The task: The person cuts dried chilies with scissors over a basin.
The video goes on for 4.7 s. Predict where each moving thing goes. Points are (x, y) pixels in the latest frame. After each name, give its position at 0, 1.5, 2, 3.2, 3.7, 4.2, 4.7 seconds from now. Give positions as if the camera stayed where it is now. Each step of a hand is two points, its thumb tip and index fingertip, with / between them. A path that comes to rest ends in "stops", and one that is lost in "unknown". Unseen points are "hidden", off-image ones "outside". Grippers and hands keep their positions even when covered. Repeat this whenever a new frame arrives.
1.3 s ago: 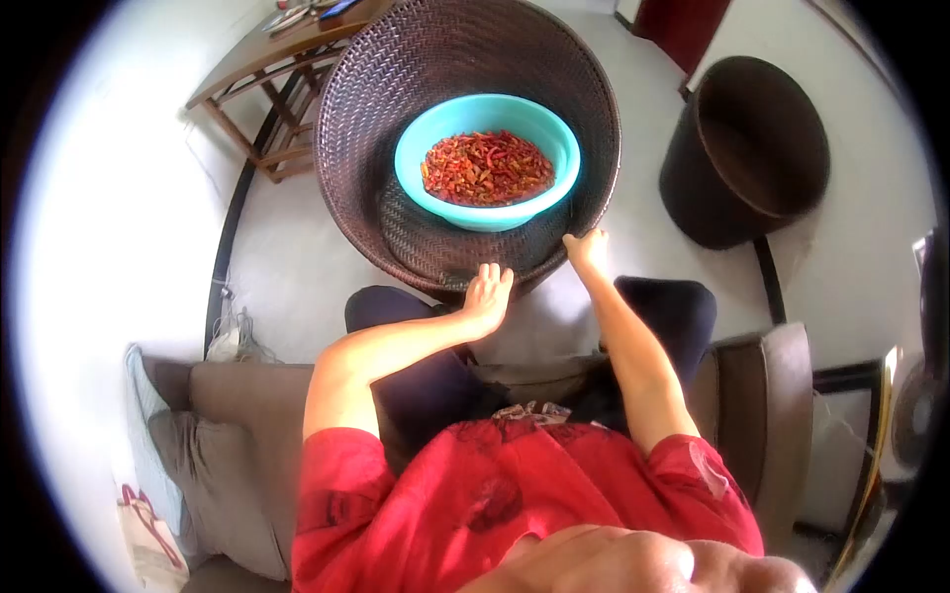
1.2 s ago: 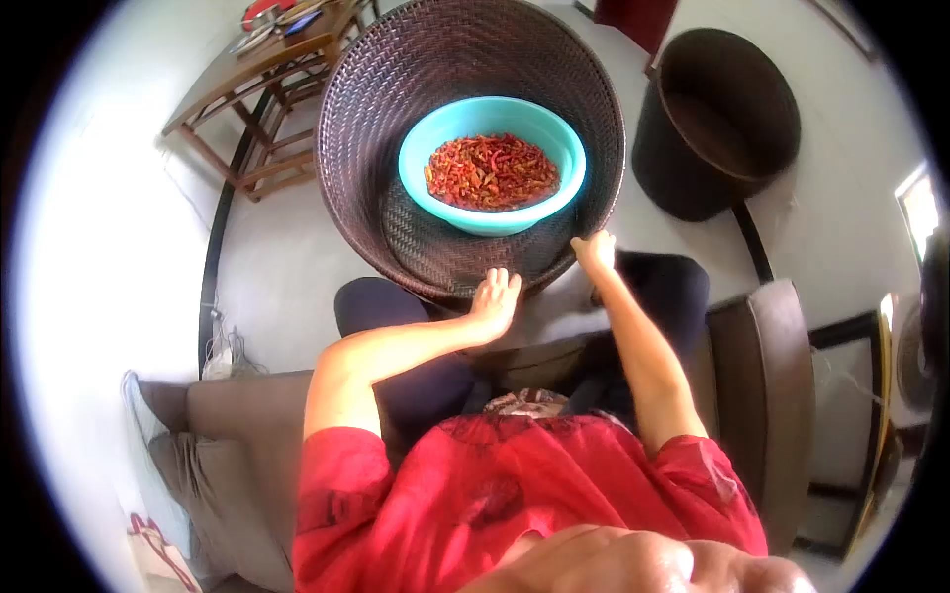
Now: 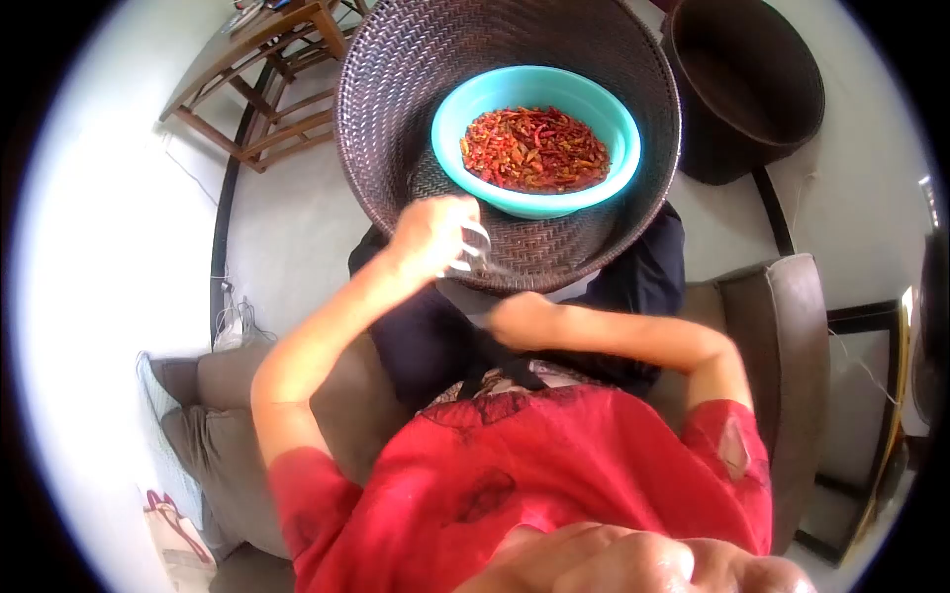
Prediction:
turquoise plastic basin of chilies: (536, 141) (536, 141) (542, 150) (510, 182) stops
silver kitchen scissors: (475, 252) (549, 56) (615, 50) (553, 104) (522, 138) stops
handful of dried red chilies: hidden hidden hidden (511, 119) (474, 118) (476, 127) (483, 129)
left hand: (460, 231)/(474, 230) (537, 75)/(532, 62) (565, 199)/(555, 199) (516, 121)/(522, 114) (474, 119)/(486, 119) (482, 130)/(493, 135) (483, 129)/(498, 133)
right hand: (508, 339)/(512, 330) (544, 75)/(533, 83) (600, 66)/(597, 64) (544, 124)/(547, 121) (524, 162)/(538, 144) (528, 165)/(547, 151) (533, 168)/(550, 148)

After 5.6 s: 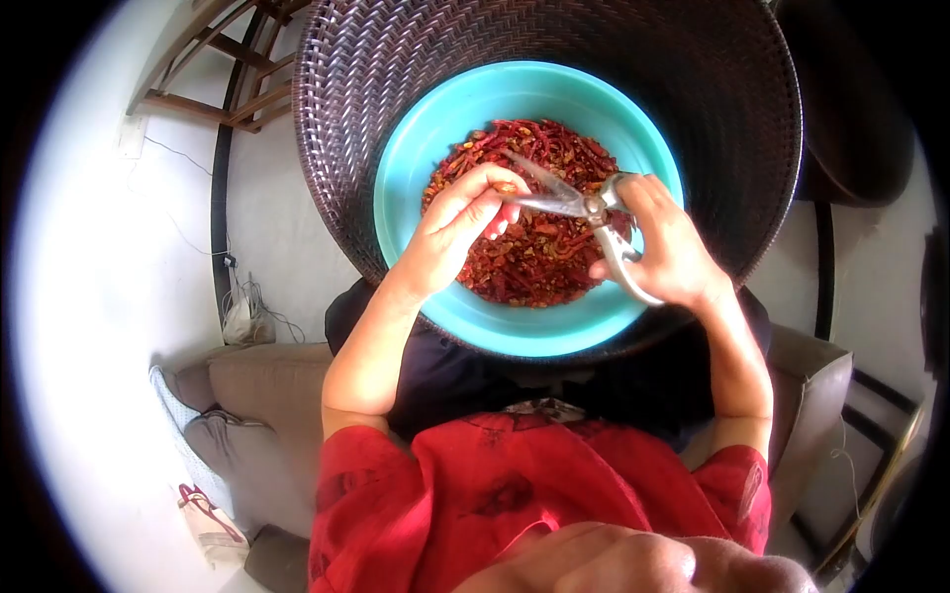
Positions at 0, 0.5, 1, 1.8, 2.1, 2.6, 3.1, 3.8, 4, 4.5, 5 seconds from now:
silver kitchen scissors: (595, 209) (577, 214) (575, 219) (573, 221) (576, 218) (578, 208) (567, 215) stops
left hand: (498, 191)/(524, 194) (508, 202)/(533, 203) (507, 202)/(528, 200) (516, 212)/(536, 223) (512, 208)/(530, 210) (514, 199)/(529, 205) (510, 201)/(526, 210) (504, 202)/(521, 206) (508, 203)/(523, 205) (504, 204)/(515, 216) (514, 215)/(518, 230)
right hand: (596, 264)/(617, 206) (586, 265)/(607, 222) (590, 266)/(612, 237) (584, 274)/(610, 237) (585, 268)/(608, 222) (589, 261)/(613, 202) (575, 263)/(600, 224) (581, 264)/(607, 223) (576, 261)/(601, 222) (592, 260)/(608, 240) (582, 262)/(608, 238)

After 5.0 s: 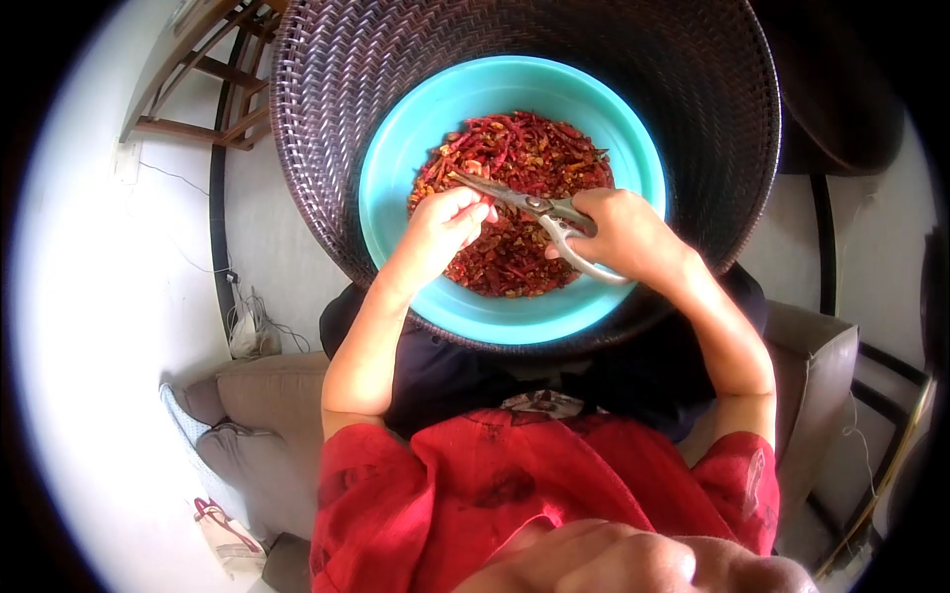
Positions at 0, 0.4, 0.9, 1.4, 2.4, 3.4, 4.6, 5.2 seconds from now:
silver kitchen scissors: (539, 208) (538, 203) (543, 201) (536, 202) (533, 207) (569, 181) (593, 165) (539, 188)
handful of dried red chilies: hidden hidden hidden hidden hidden hidden (481, 146) (465, 170)
left hand: (487, 207)/(492, 222) (484, 199)/(496, 204) (472, 198)/(488, 199) (476, 194)/(490, 195) (472, 199)/(486, 203) (476, 180)/(480, 174) (479, 164)/(492, 159) (476, 181)/(481, 178)
right hand: (557, 249)/(584, 223) (553, 249)/(577, 203) (557, 253)/(580, 215) (554, 251)/(578, 202) (548, 257)/(571, 220) (593, 226)/(604, 194) (587, 217)/(605, 182) (541, 236)/(567, 212)

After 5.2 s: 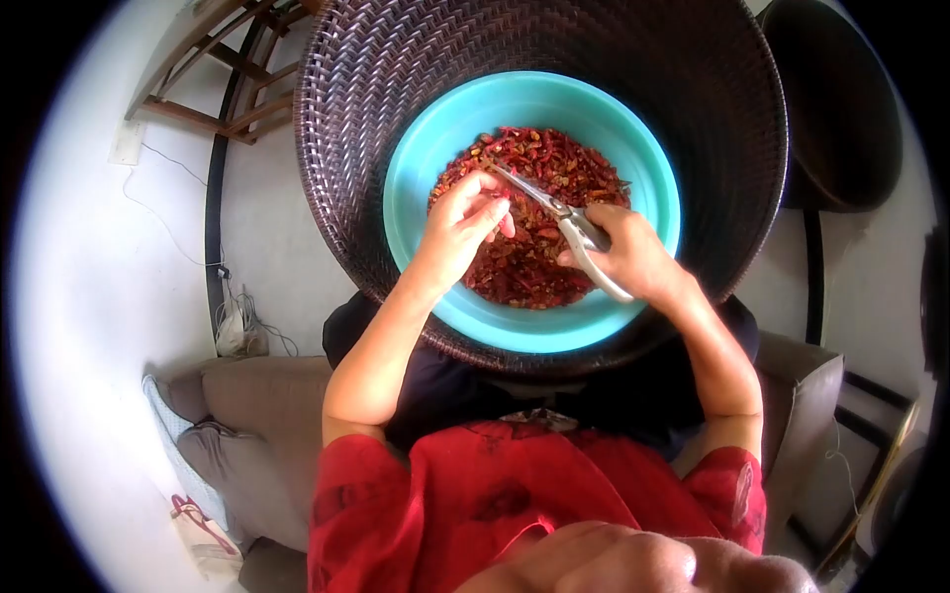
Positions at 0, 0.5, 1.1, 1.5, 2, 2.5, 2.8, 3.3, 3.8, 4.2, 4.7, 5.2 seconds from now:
left hand: (506, 200)/(510, 198) (500, 197)/(507, 190) (502, 201)/(511, 194) (502, 205)/(509, 204) (503, 211)/(512, 206) (504, 208)/(512, 202) (504, 206)/(510, 200) (495, 210)/(503, 207) (501, 211)/(505, 216) (504, 211)/(508, 219) (500, 204)/(506, 210) (495, 202)/(500, 208)
right hand: (563, 257)/(586, 236) (566, 267)/(590, 241) (567, 269)/(597, 242) (565, 269)/(591, 253) (569, 267)/(594, 257) (563, 271)/(593, 235) (563, 268)/(591, 241) (569, 268)/(592, 256) (565, 270)/(593, 256) (554, 262)/(585, 247) (556, 260)/(584, 235) (565, 265)/(592, 256)

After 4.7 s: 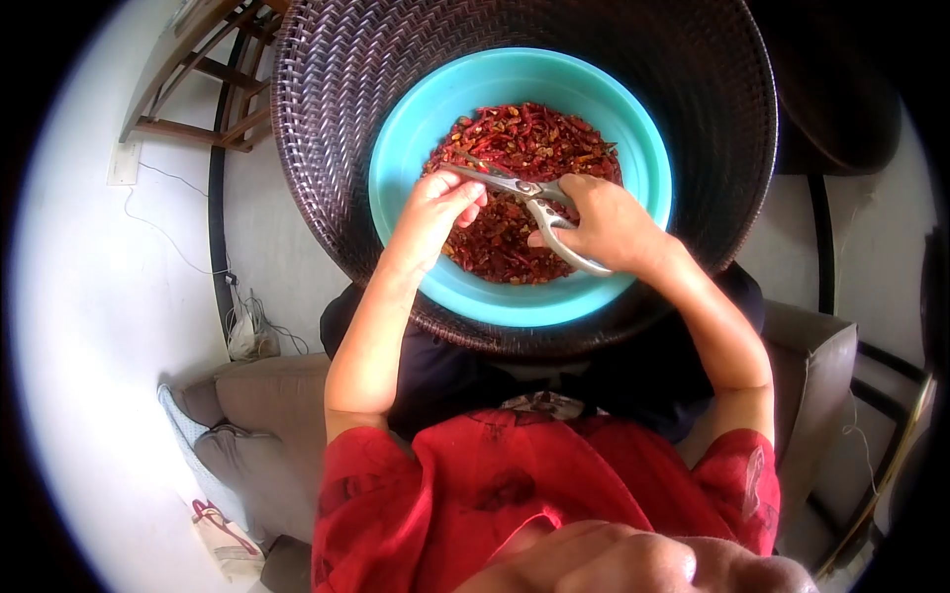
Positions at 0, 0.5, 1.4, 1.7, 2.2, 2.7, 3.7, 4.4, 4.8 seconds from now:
right hand: (538, 234)/(569, 207) (548, 239)/(579, 228) (544, 240)/(577, 226) (548, 233)/(576, 222) (558, 222)/(574, 217) (560, 224)/(574, 212) (561, 221)/(579, 218) (557, 222)/(576, 219) (557, 219)/(568, 205)

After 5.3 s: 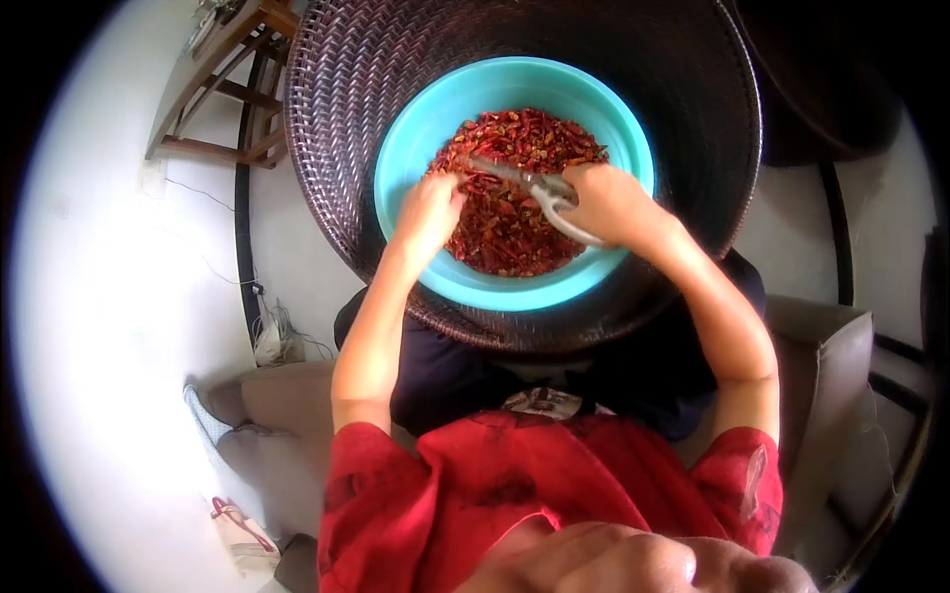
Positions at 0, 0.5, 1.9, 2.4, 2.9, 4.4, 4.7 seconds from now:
silver kitchen scissors: (534, 182) (557, 146) (527, 190) (519, 195) stops
left hand: (458, 194)/(463, 185) (483, 145)/(487, 140) (466, 181)/(475, 187) (465, 190)/(476, 192) stops
right hand: (554, 204)/(575, 200) (572, 171)/(588, 164) (539, 212)/(560, 205) (543, 223)/(556, 211) (551, 224)/(556, 201) (532, 229)/(552, 191) (534, 239)/(561, 213)

